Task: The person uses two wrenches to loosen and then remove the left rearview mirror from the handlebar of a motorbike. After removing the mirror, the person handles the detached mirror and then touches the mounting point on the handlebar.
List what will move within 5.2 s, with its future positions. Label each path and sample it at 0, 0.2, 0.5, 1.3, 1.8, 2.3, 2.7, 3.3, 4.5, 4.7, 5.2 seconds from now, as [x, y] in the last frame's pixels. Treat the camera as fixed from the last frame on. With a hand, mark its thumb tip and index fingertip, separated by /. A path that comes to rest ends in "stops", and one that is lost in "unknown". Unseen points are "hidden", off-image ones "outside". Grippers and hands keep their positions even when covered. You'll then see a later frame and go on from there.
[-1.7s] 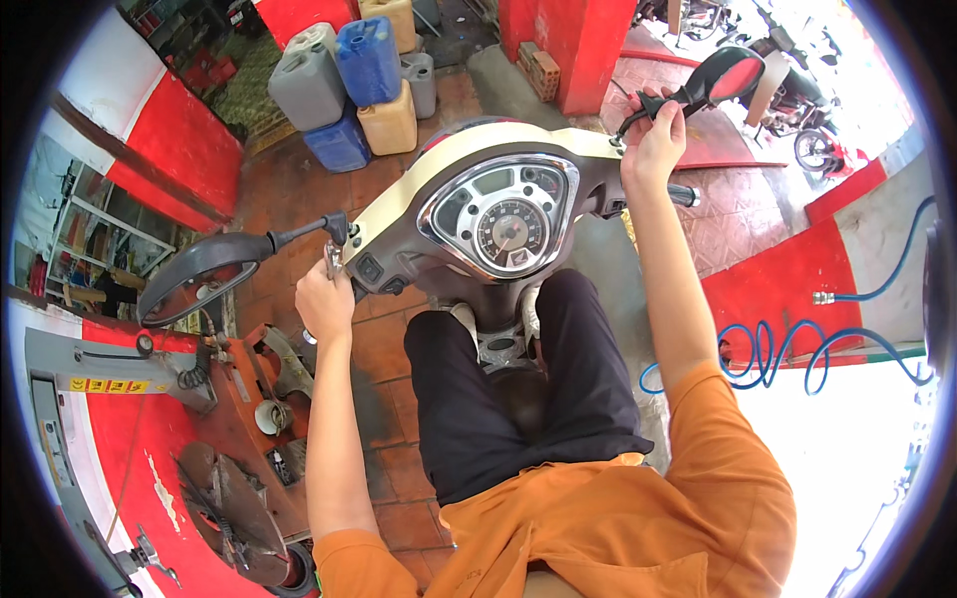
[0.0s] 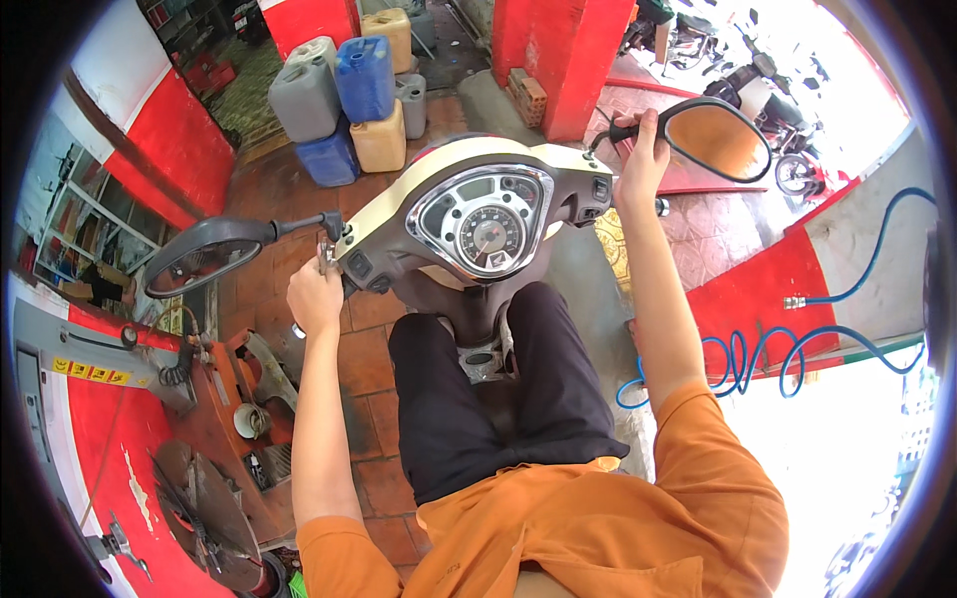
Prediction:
black rearview mirror: [706, 139] [701, 144] [675, 142] [561, 36] [609, 42] [609, 51] [623, 46] [655, 72] [532, 351] [480, 407] [471, 408]
right hand: [652, 111]/[631, 119] [635, 111]/[620, 119] [604, 129]/[613, 120] [566, 76]/[557, 84] [600, 80]/[591, 82] [584, 81]/[571, 81] [597, 82]/[588, 78] [619, 83]/[612, 79] [573, 391]/[561, 362] [543, 405]/[528, 393] [537, 398]/[518, 389]

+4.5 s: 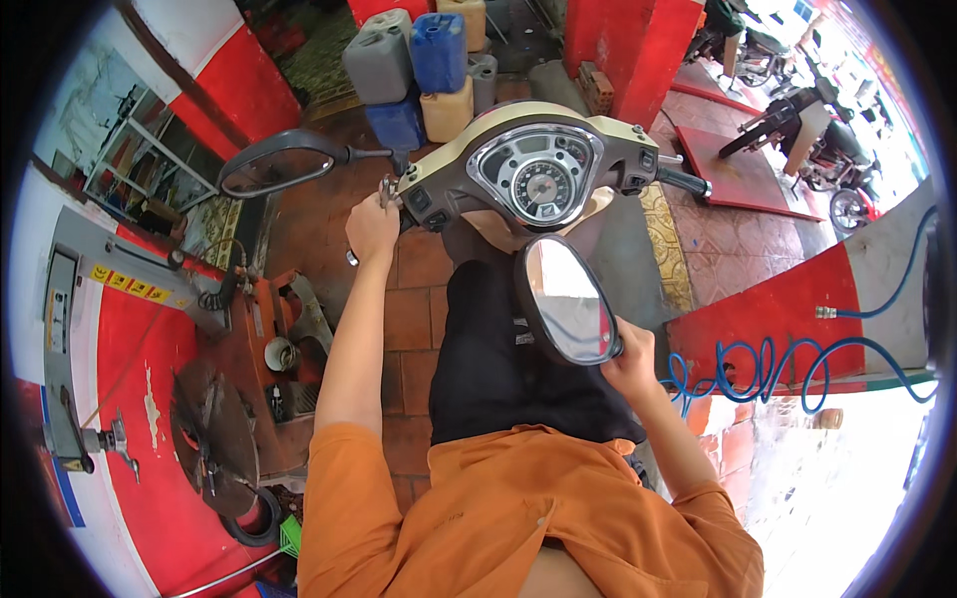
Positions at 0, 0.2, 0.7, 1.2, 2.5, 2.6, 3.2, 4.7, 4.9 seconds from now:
black rearview mirror: [568, 302] [510, 357] [500, 359] [496, 360] [482, 347] [482, 349] [489, 344] [491, 362] [493, 361]
silver open-end wrench: [384, 194] [387, 189] [384, 188] [383, 189] [385, 188] [385, 189] [382, 190] [437, 347] [448, 344]
silver open-end wrench: [387, 194] [390, 189] [387, 188] [386, 189] [388, 188] [388, 189] [385, 190] [439, 347] [450, 344]
left hand: [388, 188]/[388, 203] [390, 187]/[389, 200] [391, 188]/[387, 199] [390, 187]/[386, 199] [393, 191]/[387, 198] [392, 191]/[387, 199] [389, 186]/[385, 199] [454, 339]/[446, 336] [463, 338]/[452, 336]
right hand: [602, 350]/[594, 316] [571, 365]/[559, 350] [566, 360]/[550, 349] [561, 363]/[556, 359] [546, 387]/[538, 360] [550, 387]/[540, 362] [559, 385]/[552, 362] [561, 400]/[542, 366] [568, 396]/[554, 360]

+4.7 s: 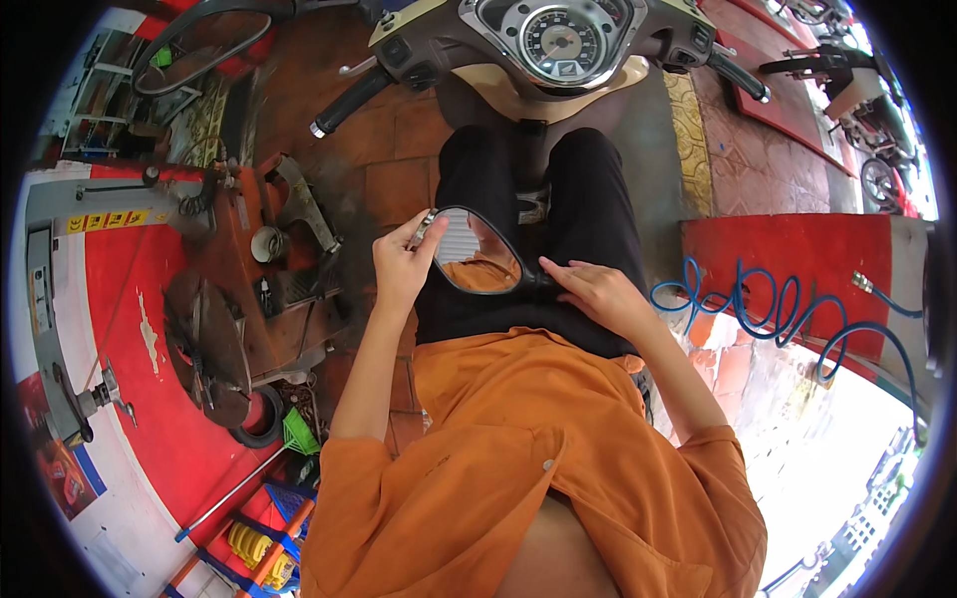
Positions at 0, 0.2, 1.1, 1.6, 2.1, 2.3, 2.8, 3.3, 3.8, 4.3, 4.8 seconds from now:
silver open-end wrench: [422, 229] [434, 225] [436, 217] [460, 255] [517, 257] [524, 243] [514, 233] [523, 221] [522, 194] [529, 191] [467, 251]
silver open-end wrench: [425, 229] [437, 225] [439, 218] [480, 256] [528, 257] [534, 245] [523, 236] [530, 225] [558, 188] [672, 154] [721, 68]
left hand: [442, 220]/[434, 215] [452, 218]/[441, 215] [446, 218]/[441, 220] [439, 220]/[478, 239] [535, 248]/[540, 257] [535, 238]/[545, 244] [519, 214]/[526, 215] [533, 218]/[523, 189] [573, 210]/[559, 203] [549, 205]/[543, 211] [473, 220]/[463, 222]
right hand: [566, 300]/[547, 258] [575, 296]/[563, 252] [582, 312]/[584, 282] [505, 298]/[514, 242] [535, 289]/[544, 242] [559, 265]/[541, 239] [532, 281]/[530, 257] [542, 271]/[555, 238] [581, 266]/[600, 224] [673, 197]/[667, 194] [751, 99]/[743, 88]

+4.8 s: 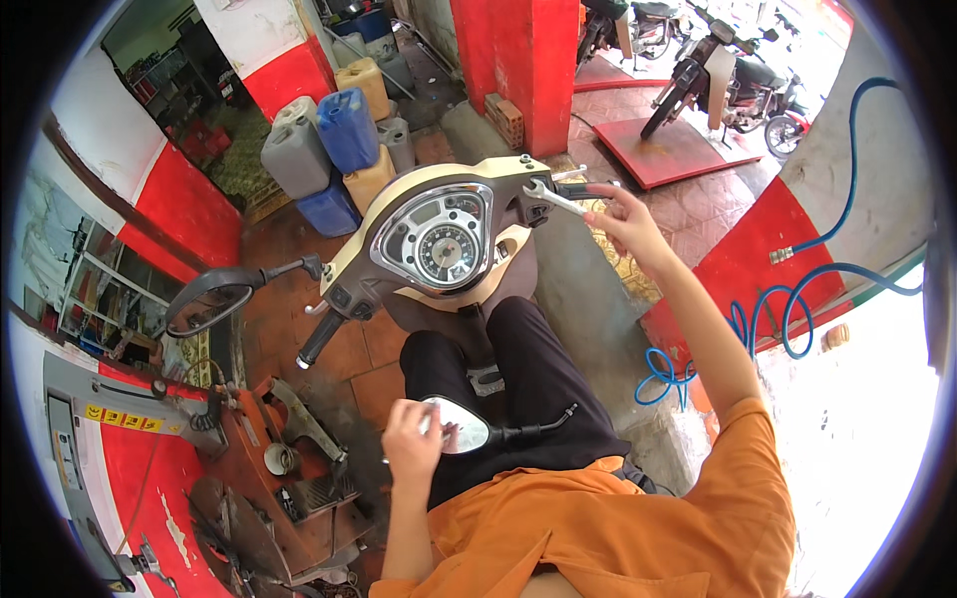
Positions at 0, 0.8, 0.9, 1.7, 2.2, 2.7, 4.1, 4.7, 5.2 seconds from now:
silver open-end wrench: [437, 431] [296, 285] [306, 284] [309, 299] [307, 302] [311, 301] [312, 288] stops
silver open-end wrench: [562, 202] [560, 171] [559, 169] [558, 161] [560, 160] [561, 157] [515, 139] [509, 140] [503, 141]
left hand: [433, 407]/[427, 411] [304, 275]/[302, 287] [313, 275]/[311, 283] [312, 285]/[316, 292] [312, 284]/[314, 288] [314, 285]/[317, 285] stops
right hand: [592, 212]/[588, 203] [581, 184]/[575, 171] [583, 181]/[577, 169] [588, 169]/[579, 155] [586, 164]/[574, 151] [568, 154]/[575, 151] [520, 162]/[539, 157] [526, 162]/[532, 156] [527, 160]/[527, 151]

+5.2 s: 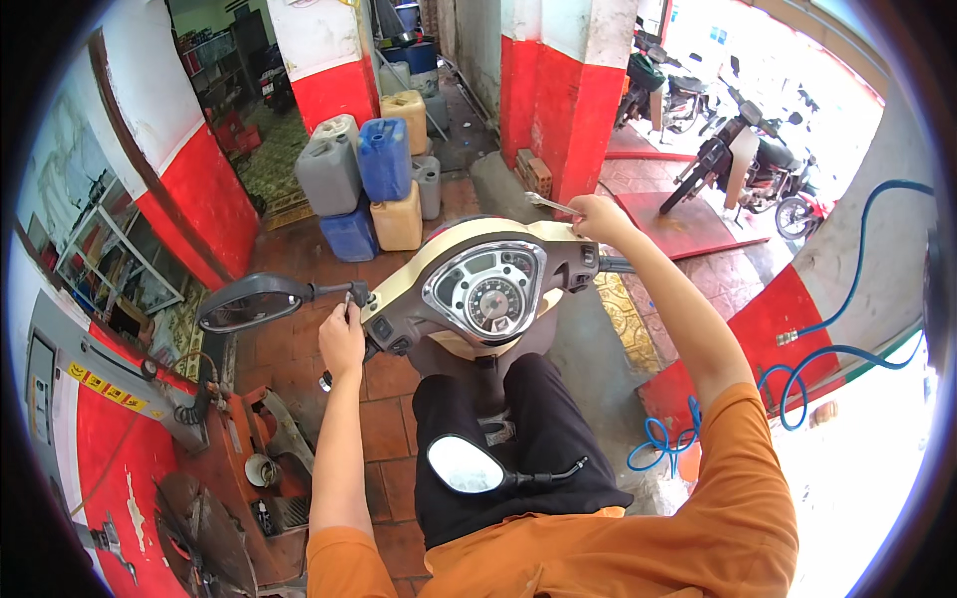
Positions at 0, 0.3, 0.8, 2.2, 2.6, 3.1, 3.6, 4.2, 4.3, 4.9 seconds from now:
silver open-end wrench: [347, 308] [347, 307] [314, 391] [330, 314] [346, 323] stops
silver open-end wrench: [555, 205] [569, 201] [553, 416] [333, 314] [348, 323] stops
left hand: [353, 302]/[351, 313] [351, 304]/[349, 316] [332, 371]/[347, 367] [335, 321]/[325, 333] [346, 329]/[344, 328] [348, 326]/[346, 326] [349, 326]/[346, 326] [344, 329]/[342, 329] [347, 327]/[345, 327] [350, 324]/[347, 326]
right hand: [574, 226]/[574, 218] [572, 215]/[579, 222] [561, 423]/[548, 443] [568, 223]/[582, 218] [569, 218]/[587, 217] [565, 222]/[572, 213] [569, 227]/[570, 213] [566, 222]/[570, 220] [573, 222]/[580, 216] [566, 223]/[578, 217]

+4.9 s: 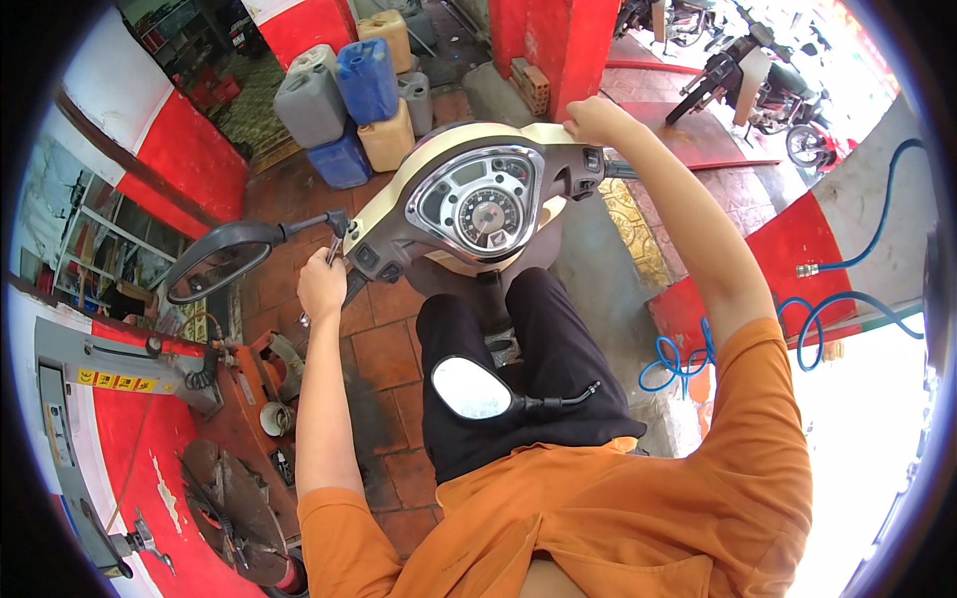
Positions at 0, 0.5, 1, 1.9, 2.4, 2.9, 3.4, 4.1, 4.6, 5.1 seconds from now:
silver open-end wrench: [333, 251] [334, 253] [333, 252] [333, 252] [332, 252] [331, 254] [330, 255] [332, 255] [331, 254] [349, 341]
silver open-end wrench: [336, 251] [337, 253] [336, 252] [336, 252] [335, 252] [334, 254] [333, 255] [334, 255] [332, 254] [353, 342]
small metal mirror adapter bolt: hidden hidden [578, 131] hidden hidden [576, 134] [599, 120] [641, 96] [560, 370] [540, 380]
left hand: [338, 256]/[336, 259] [338, 257]/[335, 259] [338, 257]/[336, 260] [338, 257]/[335, 259] [337, 256]/[335, 258] [336, 258]/[334, 260] [336, 258]/[334, 261] [337, 257]/[335, 261] [334, 257]/[332, 260] [349, 326]/[347, 327]
right hand: [566, 127]/[580, 122] [570, 128]/[579, 121] [575, 130]/[573, 122] [580, 131]/[587, 124] [577, 129]/[580, 123] [579, 126]/[578, 121] [575, 133]/[579, 125] [653, 95]/[643, 99] [568, 348]/[556, 364] [542, 363]/[543, 367]

